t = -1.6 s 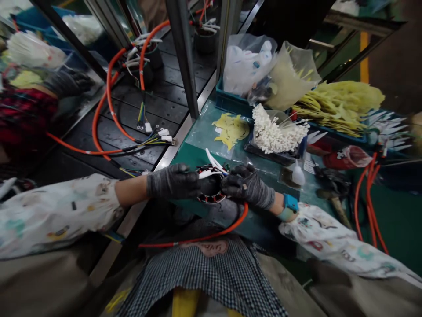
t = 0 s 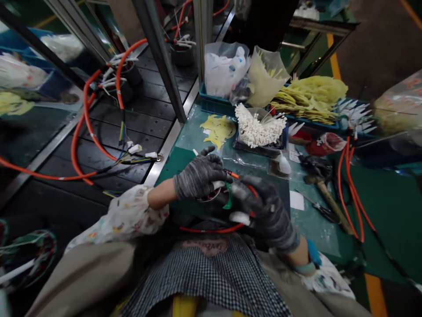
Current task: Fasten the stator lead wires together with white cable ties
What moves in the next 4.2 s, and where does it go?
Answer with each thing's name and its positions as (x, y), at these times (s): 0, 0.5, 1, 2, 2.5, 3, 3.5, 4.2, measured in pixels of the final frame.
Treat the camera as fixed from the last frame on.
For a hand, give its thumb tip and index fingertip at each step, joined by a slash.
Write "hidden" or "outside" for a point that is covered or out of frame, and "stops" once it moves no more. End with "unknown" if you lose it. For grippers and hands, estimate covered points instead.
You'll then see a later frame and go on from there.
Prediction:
stator with orange cable and white sleeves: (211, 189) (211, 189) (202, 183) (204, 183) (203, 184) (204, 182) (202, 197) (204, 202)
curved green circuit board: (229, 195) (239, 188) (232, 173) (234, 170) (223, 180) (196, 190) hidden hidden
left hand: (223, 181)/(232, 181) (233, 204)/(232, 183) (200, 170)/(201, 166) (186, 175)/(187, 157) (206, 201)/(214, 195) unknown
right hand: (232, 205)/(230, 188) (233, 191)/(233, 188) (226, 175)/(222, 173) (231, 173)/(223, 171) (224, 182)/(218, 181) (200, 194)/(195, 187) (202, 211)/(196, 208) (204, 216)/(199, 213)

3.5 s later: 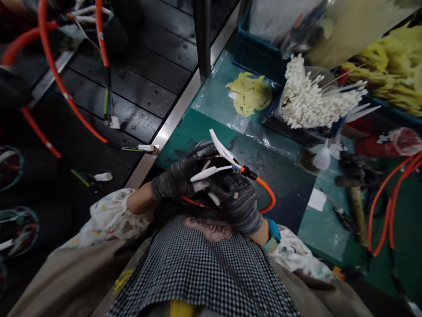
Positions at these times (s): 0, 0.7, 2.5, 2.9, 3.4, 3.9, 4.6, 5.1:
stator with orange cable and white sleeves: (214, 174) (215, 180) (241, 178) (246, 178) (246, 179) (229, 155) (225, 148) (224, 152)
curved green circuit board: hidden hidden (224, 189) (230, 189) (232, 191) (213, 157) hidden hidden
left hand: (209, 183)/(220, 147) (210, 197)/(214, 162) (240, 192)/(235, 162) (243, 193)/(248, 162) (241, 190)/(249, 163) (229, 167)/(234, 133) (223, 165)/(226, 157) (219, 171)/(229, 164)
right hand: (210, 188)/(204, 184) (211, 194)/(206, 189) (246, 186)/(246, 175) (246, 187)/(245, 181) (245, 188)/(243, 178) (235, 165)/(226, 160) (319, 128)/(327, 123) unknown

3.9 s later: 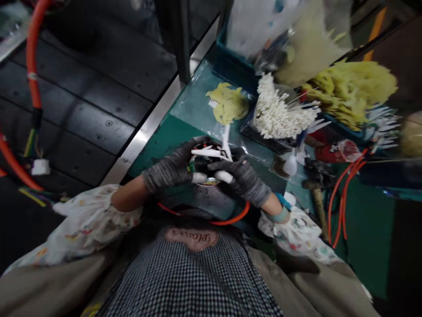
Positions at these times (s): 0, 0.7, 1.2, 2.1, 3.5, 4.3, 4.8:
curved green circuit board: (193, 166) hidden hidden hidden hidden (208, 170) (211, 169)
white cable tie: hidden hidden hidden (208, 154) hidden (233, 162) (234, 159)
left hand: (208, 176)/(213, 142) (204, 173)/(207, 165) (199, 180)/(210, 172) (214, 178)/(215, 173) (214, 179)/(217, 171) (179, 167)/(193, 171) (199, 172)/(196, 169)
right hand: (215, 173)/(207, 168) (289, 138)/(295, 134) unknown

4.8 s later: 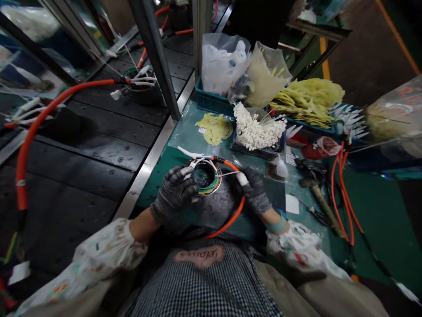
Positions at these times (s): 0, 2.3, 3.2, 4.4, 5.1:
stator with orange cable and white sleeves: (204, 177) (202, 172) (200, 175) (201, 173) (208, 200)
curved green circuit board: (210, 186) (213, 175) hidden (212, 179) (216, 190)
white cable tie: (229, 173) (225, 159) (223, 160) (224, 157) (240, 217)
white cable tie: hidden (204, 172) (207, 190) (210, 193) (214, 234)
small translucent glue bottle: (282, 167) (282, 167) (282, 167) (283, 163) (223, 219)
left hand: (200, 190)/(197, 189) (204, 192)/(202, 182) (205, 194)/(204, 188) (195, 168)/(193, 154) (197, 216)/(206, 193)
right hand: (237, 170)/(230, 168) (211, 205)/(211, 199) (205, 181)/(203, 180) (280, 169)/(283, 165) (218, 221)/(217, 209)

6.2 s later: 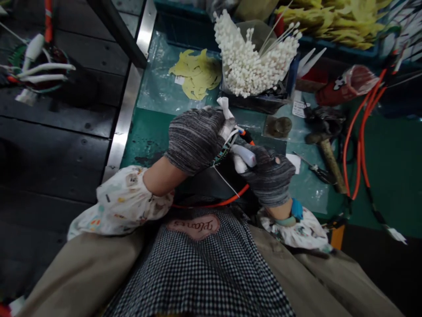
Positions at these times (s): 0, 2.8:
small translucent glue bottle: (244, 155) (282, 130)
right hand: (233, 156)/(237, 147) (233, 157)/(226, 149)

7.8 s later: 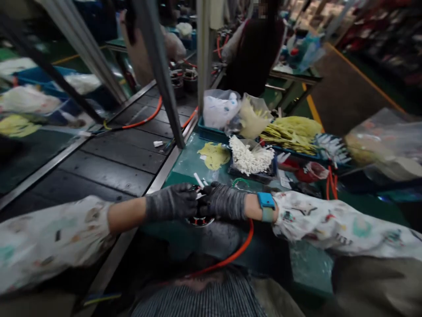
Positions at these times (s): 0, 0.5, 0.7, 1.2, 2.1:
curved green circuit board: (240, 181) (240, 181) (240, 181) (240, 181) (224, 227)
right hand: (204, 212)/(204, 209) (216, 217)/(207, 213) (232, 213)/(229, 201) (239, 208)/(236, 201) (223, 228)/(222, 218)

